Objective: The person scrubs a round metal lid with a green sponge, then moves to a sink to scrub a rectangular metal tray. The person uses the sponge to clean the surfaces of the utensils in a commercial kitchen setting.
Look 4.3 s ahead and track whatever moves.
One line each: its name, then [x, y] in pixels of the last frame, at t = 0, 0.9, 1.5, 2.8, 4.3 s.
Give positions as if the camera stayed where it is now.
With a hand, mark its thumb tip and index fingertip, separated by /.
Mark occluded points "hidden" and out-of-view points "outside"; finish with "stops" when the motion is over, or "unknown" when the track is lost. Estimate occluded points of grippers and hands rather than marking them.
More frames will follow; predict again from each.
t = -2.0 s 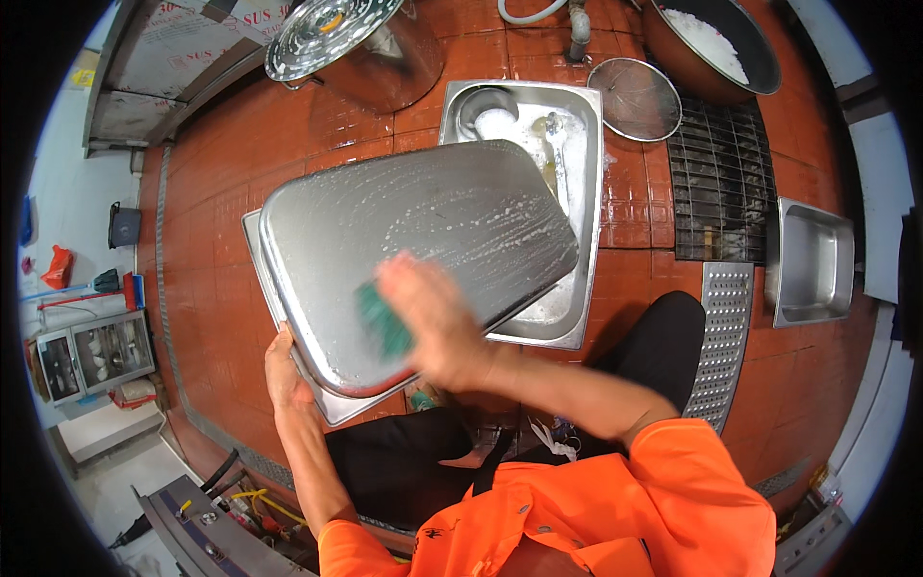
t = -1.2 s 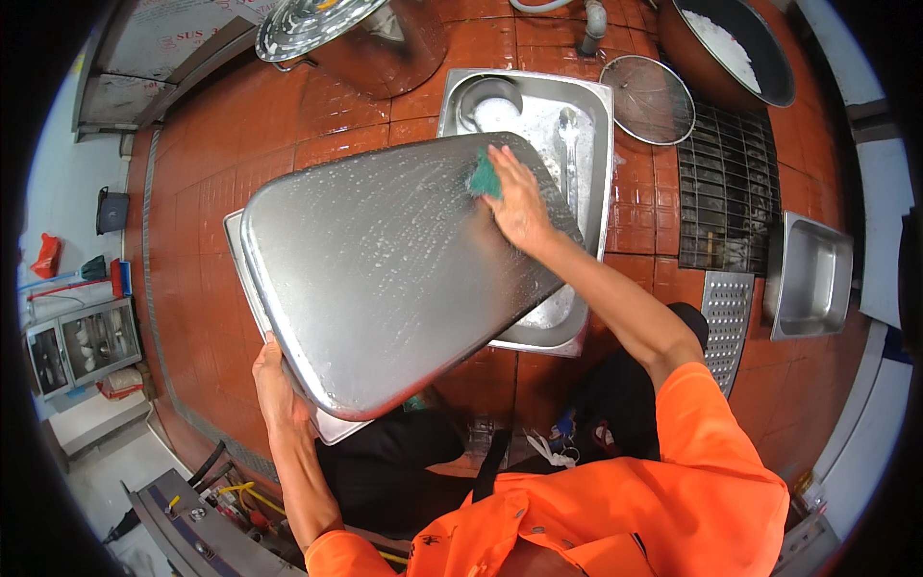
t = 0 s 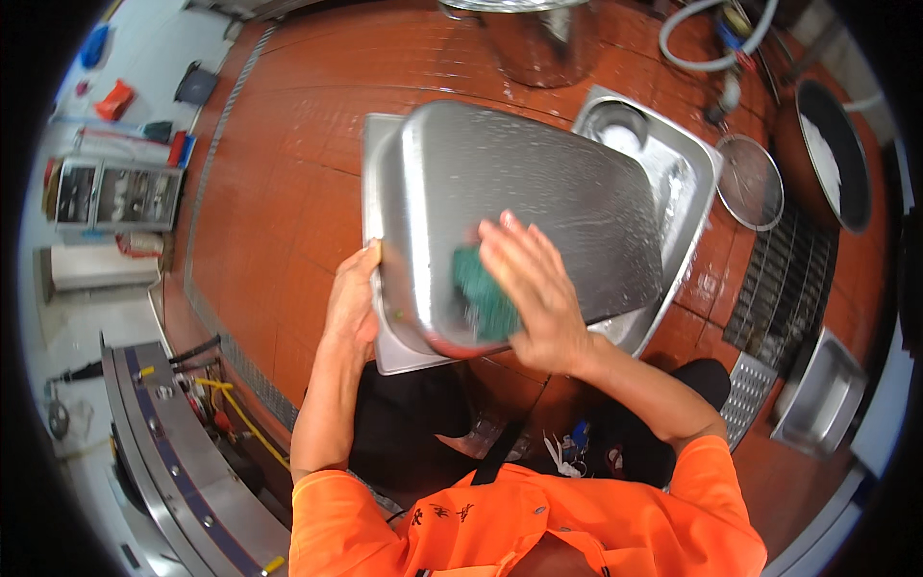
large rectangular steel tray: [505, 231] [488, 217] [515, 235] [498, 256] [504, 242]
green scouring sponge: [483, 293] [384, 303] [610, 136] [647, 167] [649, 213]
left hand: [368, 234]/[401, 239] [337, 227]/[417, 228] [384, 252]/[403, 262] [346, 261]/[361, 262] [365, 234]/[385, 237]
right hand: [517, 304]/[492, 242] [415, 296]/[405, 272] [597, 139]/[604, 148] [638, 178]/[643, 169] [650, 229]/[663, 216]

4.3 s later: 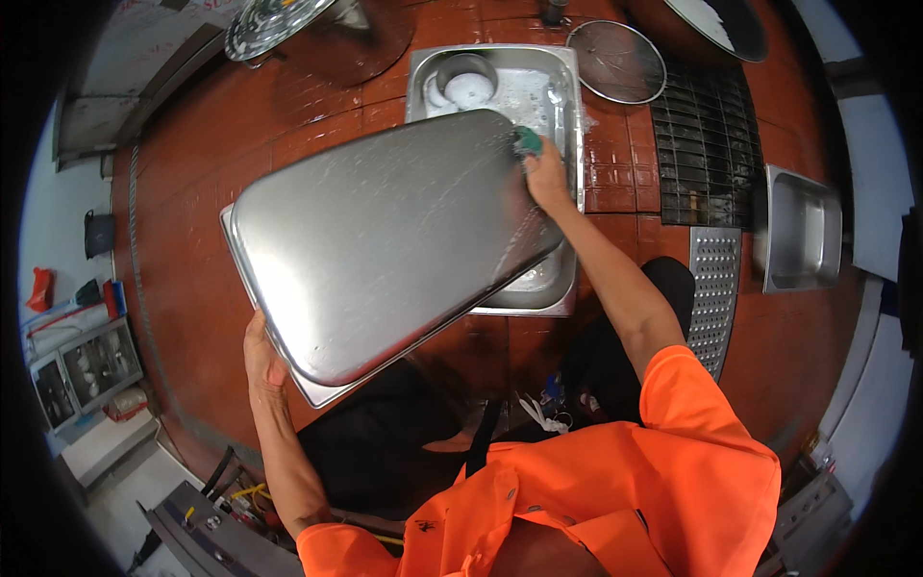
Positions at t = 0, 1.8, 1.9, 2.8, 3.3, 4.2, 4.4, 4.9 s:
large rectangular steel tray: [389, 242] [358, 201] [352, 204] [392, 209] [378, 218] [330, 200] [324, 203] [320, 196]
green scouring sponge: [526, 141] [538, 193] [533, 174] [546, 181] [474, 97] [540, 47] [313, 64] [435, 75]
left hand: [265, 301]/[284, 294] [219, 248]/[239, 243] [218, 246]/[234, 242] [269, 257]/[279, 253] [281, 276]/[291, 272] [191, 270]/[224, 277] [177, 267]/[211, 275] [167, 255]/[204, 264]
right hand: [534, 156]/[542, 137] [530, 196]/[540, 193] [530, 192]/[541, 188] [537, 189]/[538, 192] [468, 112]/[483, 116] [536, 61]/[535, 58] [332, 114]/[342, 77] [431, 97]/[444, 64]

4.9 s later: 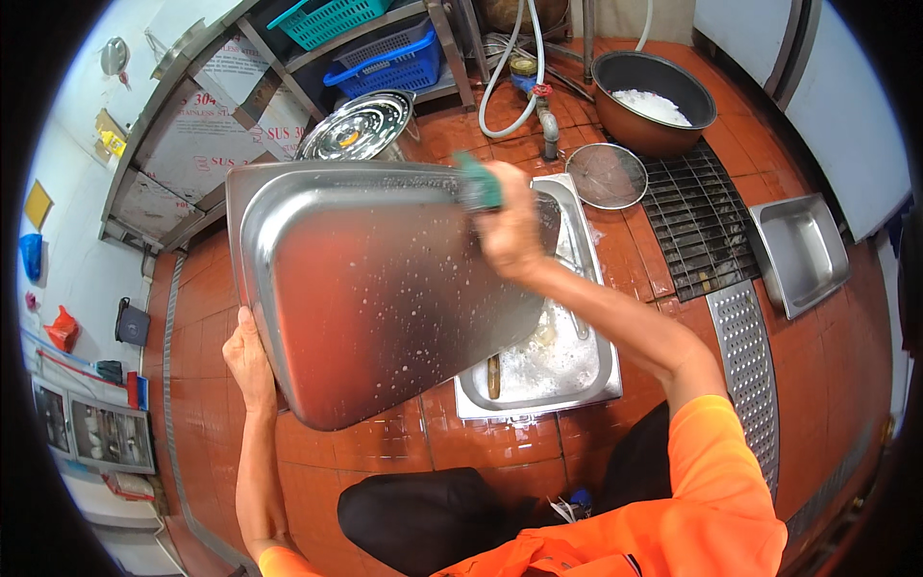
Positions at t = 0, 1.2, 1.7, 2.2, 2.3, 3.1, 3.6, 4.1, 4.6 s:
large rectangular steel tray: [387, 293] [372, 311] [404, 348] [428, 336] [419, 337] [420, 340] [422, 339] stops
green scouring sponge: [477, 185] [478, 215] [466, 255] [507, 249] [424, 304] [430, 306] [480, 255] [498, 267] [395, 410]
left hand: [241, 311]/[272, 334] [266, 370]/[298, 376] [273, 355]/[300, 363] [319, 362]/[343, 362] [315, 361]/[341, 363] [313, 367]/[340, 372] [314, 360]/[341, 367] stops
right hand: [476, 202]/[482, 176] [484, 231]/[492, 206] [474, 267]/[478, 240] [507, 255]/[508, 241] [467, 288]/[458, 275] [455, 303]/[440, 292] [501, 268]/[485, 253] [515, 276]/[502, 260] [423, 402]/[395, 393]

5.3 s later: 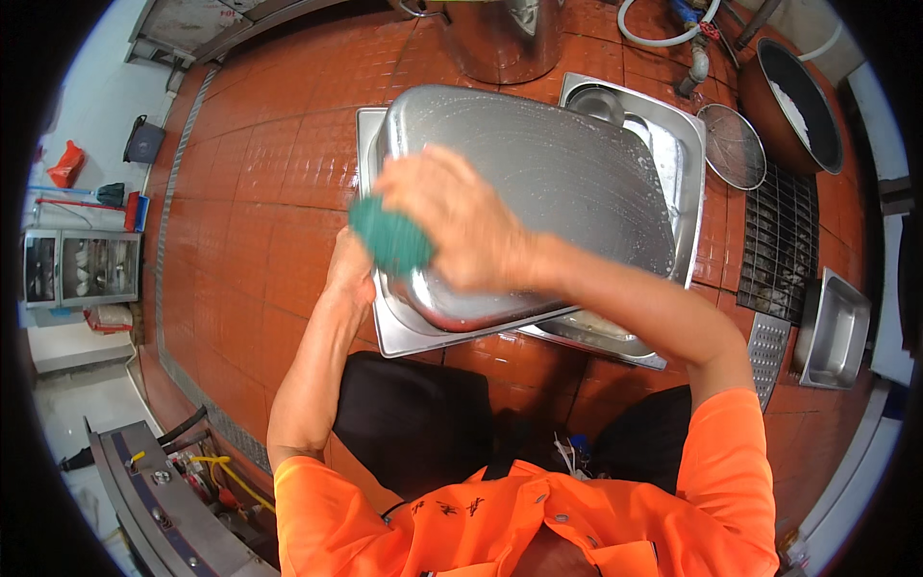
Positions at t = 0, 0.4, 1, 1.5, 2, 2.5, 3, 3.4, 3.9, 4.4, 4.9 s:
large rectangular steel tray: [516, 209] [512, 194] [514, 218] [581, 213] [566, 210] [520, 211] [476, 218] [464, 225] [432, 235] [454, 224] [482, 208]
green scouring sponge: [389, 235] [399, 370] [635, 157] [641, 367] [626, 304] [653, 267] [630, 244] [599, 126] [596, 234] [595, 249] [456, 168]
left hand: [368, 201]/[397, 208] [347, 184]/[409, 180] [370, 217]/[398, 222] [447, 204]/[488, 216] [407, 225]/[442, 215] [364, 233]/[402, 241] [342, 236]/[356, 238] [343, 250]/[357, 253] [308, 252]/[322, 257] [322, 231]/[335, 237] [324, 204]/[326, 220]
right hand: [413, 246]/[392, 206] [405, 340]/[397, 320] [634, 175]/[641, 153] [606, 379]/[686, 333] [613, 307]/[612, 307] [647, 265]/[638, 272] [622, 249]/[625, 253] [597, 142]/[599, 147] [605, 241]/[607, 232] [598, 256]/[611, 237] [479, 174]/[478, 153]

